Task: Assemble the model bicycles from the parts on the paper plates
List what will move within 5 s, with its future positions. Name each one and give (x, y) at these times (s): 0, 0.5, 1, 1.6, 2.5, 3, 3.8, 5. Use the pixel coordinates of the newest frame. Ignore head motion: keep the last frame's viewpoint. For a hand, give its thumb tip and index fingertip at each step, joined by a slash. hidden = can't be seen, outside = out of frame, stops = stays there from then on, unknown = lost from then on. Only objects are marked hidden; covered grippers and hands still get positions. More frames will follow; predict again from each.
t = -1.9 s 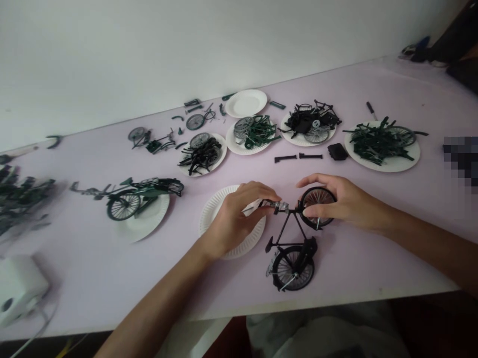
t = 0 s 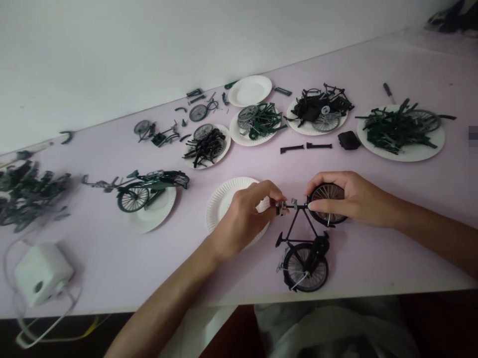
black model bicycle: (308, 235) (310, 235) (310, 236) (309, 235) (307, 226) (304, 215) (318, 224) (315, 188)
small black kickstand: hidden hidden hidden (234, 216) (234, 216) (230, 210) (220, 193) (260, 188)
left hand: (278, 204)/(283, 203) (280, 205)/(286, 205) (281, 203)/(287, 206) (246, 177)/(249, 175) (240, 194)/(226, 206) (235, 211)/(229, 219) (226, 196)/(223, 200) (263, 194)/(266, 177)
right hand: (306, 205)/(306, 199) (307, 206)/(309, 200) (307, 206)/(312, 201) (310, 207)/(322, 198) (316, 214)/(317, 215) (316, 204)/(317, 204) (318, 187)/(309, 180) (346, 167)/(350, 172)

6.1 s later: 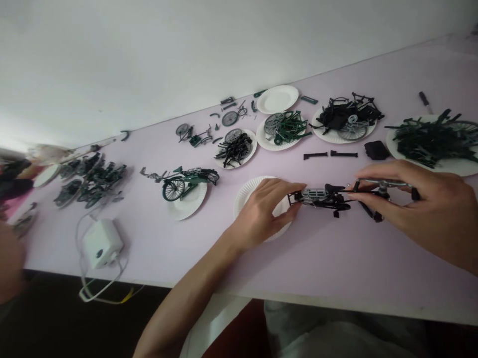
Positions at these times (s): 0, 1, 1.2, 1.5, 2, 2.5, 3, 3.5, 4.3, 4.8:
black model bicycle: (344, 197) (347, 195) (347, 195) (346, 195) (346, 196) (349, 197) (351, 199) stops
left hand: (300, 203)/(308, 189) (305, 211)/(298, 169) (305, 210)/(301, 174) (306, 210)/(301, 177) (306, 210)/(300, 182) (306, 212)/(299, 183) (309, 215)/(294, 178) (308, 215)/(292, 179) (306, 211)/(297, 180) (306, 213)/(302, 188)
right hand: (353, 190)/(357, 177) (350, 188)/(367, 176) (351, 189)/(369, 176) (351, 187)/(365, 175) (352, 189)/(367, 177) (356, 188)/(366, 175) (358, 186)/(368, 175) (361, 188)/(370, 174) (362, 188)/(372, 177) (359, 191)/(370, 179)

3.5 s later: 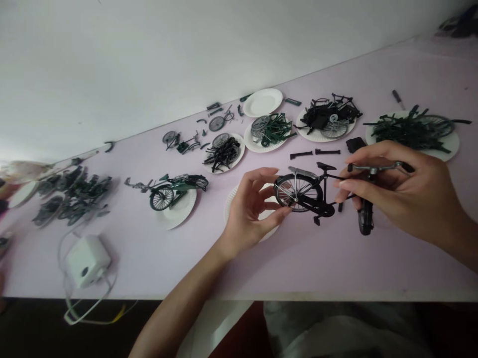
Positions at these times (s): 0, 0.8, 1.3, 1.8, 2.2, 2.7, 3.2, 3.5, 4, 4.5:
black model bicycle: (331, 193) (332, 195) (330, 196) (332, 195) (332, 193) (330, 197) (329, 208) (330, 214) (332, 220) (331, 204)
small black kickstand: hidden hidden hidden (280, 198) (278, 194) (274, 199) (271, 211) (269, 218) (265, 220) (271, 212)
left hand: (292, 212)/(274, 178) (289, 208)/(280, 179) (291, 210)/(285, 186) (290, 214)/(282, 184) (286, 207)/(274, 184) (289, 214)/(277, 187) (288, 225)/(283, 203) (284, 228)/(276, 208) (281, 236)/(272, 208) (293, 230)/(280, 202)
right hand: (338, 182)/(346, 169) (338, 182)/(347, 171) (336, 185)/(346, 173) (342, 179)/(354, 170) (344, 176)/(357, 168) (346, 193)/(354, 184) (359, 206)/(358, 212) (364, 215)/(368, 237) (368, 218)/(371, 241) (359, 200)/(359, 204)

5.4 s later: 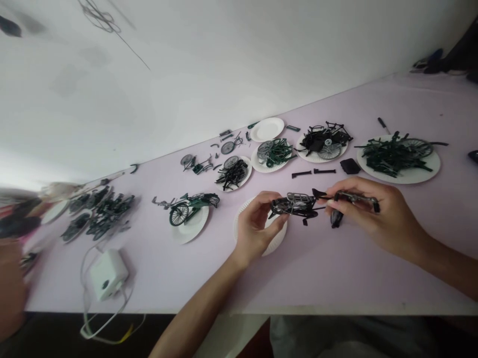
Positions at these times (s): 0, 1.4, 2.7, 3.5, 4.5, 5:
black model bicycle: (314, 205) (312, 204) (308, 204) (314, 250) (306, 205) (313, 204)
small black kickstand: (273, 212) (274, 213) (272, 208) hidden (320, 225) (322, 232)
left hand: (289, 216)/(283, 202) (288, 214)/(272, 205) (282, 209)/(263, 200) (317, 297)/(309, 315) (259, 209)/(262, 210) (261, 208)/(262, 206)
right hand: (329, 199)/(327, 198) (326, 196)/(327, 195) (327, 199)/(325, 185) (350, 242)/(322, 254) (308, 191)/(305, 189) (320, 197)/(323, 193)

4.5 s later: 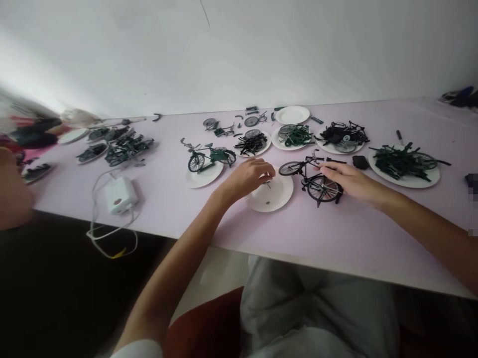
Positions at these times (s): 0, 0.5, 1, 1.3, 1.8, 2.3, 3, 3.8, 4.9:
black model bicycle: (314, 180) (320, 182) (322, 174) (322, 174) (322, 174) (317, 176) stops
small black screwdriver: hidden hidden hidden hidden hidden (360, 174) (360, 174) (360, 174) (352, 180)
left hand: (271, 175)/(273, 178) (274, 173)/(274, 173) (328, 175)/(335, 159) (322, 181)/(336, 163) (321, 187)/(338, 172) (321, 208)/(328, 202) (318, 205)/(327, 200) stops
right hand: (319, 169)/(316, 169) (328, 177)/(330, 178) (331, 177)/(329, 178) (324, 181)/(324, 180) (326, 183)/(328, 182) (340, 198)/(336, 204) (337, 202)/(335, 209) (333, 207)/(328, 206) (359, 179)/(360, 174)

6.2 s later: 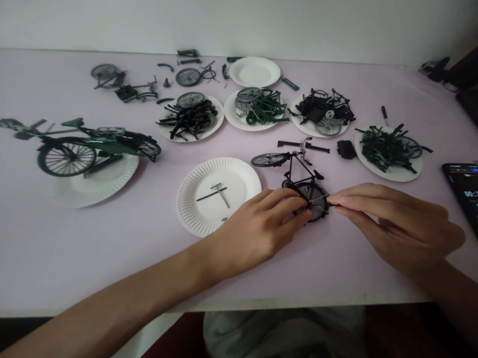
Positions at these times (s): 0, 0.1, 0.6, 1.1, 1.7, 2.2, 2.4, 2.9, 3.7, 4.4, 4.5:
black model bicycle: (296, 176) (296, 176) (295, 176) (295, 176) (296, 176) (295, 176) (295, 176) (295, 176) (300, 191) (299, 193) (298, 196)
small black screwdriver: (330, 203) (331, 203) (330, 203) (326, 206) (331, 205) (328, 204) (332, 207) (332, 210) (340, 175) hidden hidden
left hand: (298, 225)/(311, 213) (297, 224)/(312, 214) (297, 224)/(311, 214) (298, 224)/(312, 214) (297, 226)/(312, 214) (298, 225)/(311, 213) (299, 226)/(312, 214) (300, 225)/(315, 214) (274, 173)/(279, 175) (208, 196)/(213, 193) (213, 188)/(218, 185)
right hand: (341, 206)/(331, 203) (340, 206)/(331, 201) (339, 204)/(333, 198) (335, 209)/(318, 203) (338, 206)/(324, 196) (338, 206)/(328, 199) (330, 211)/(330, 206) (327, 210)/(318, 204) (335, 179)/(336, 159) (305, 163)/(304, 141) (304, 166)/(300, 152)

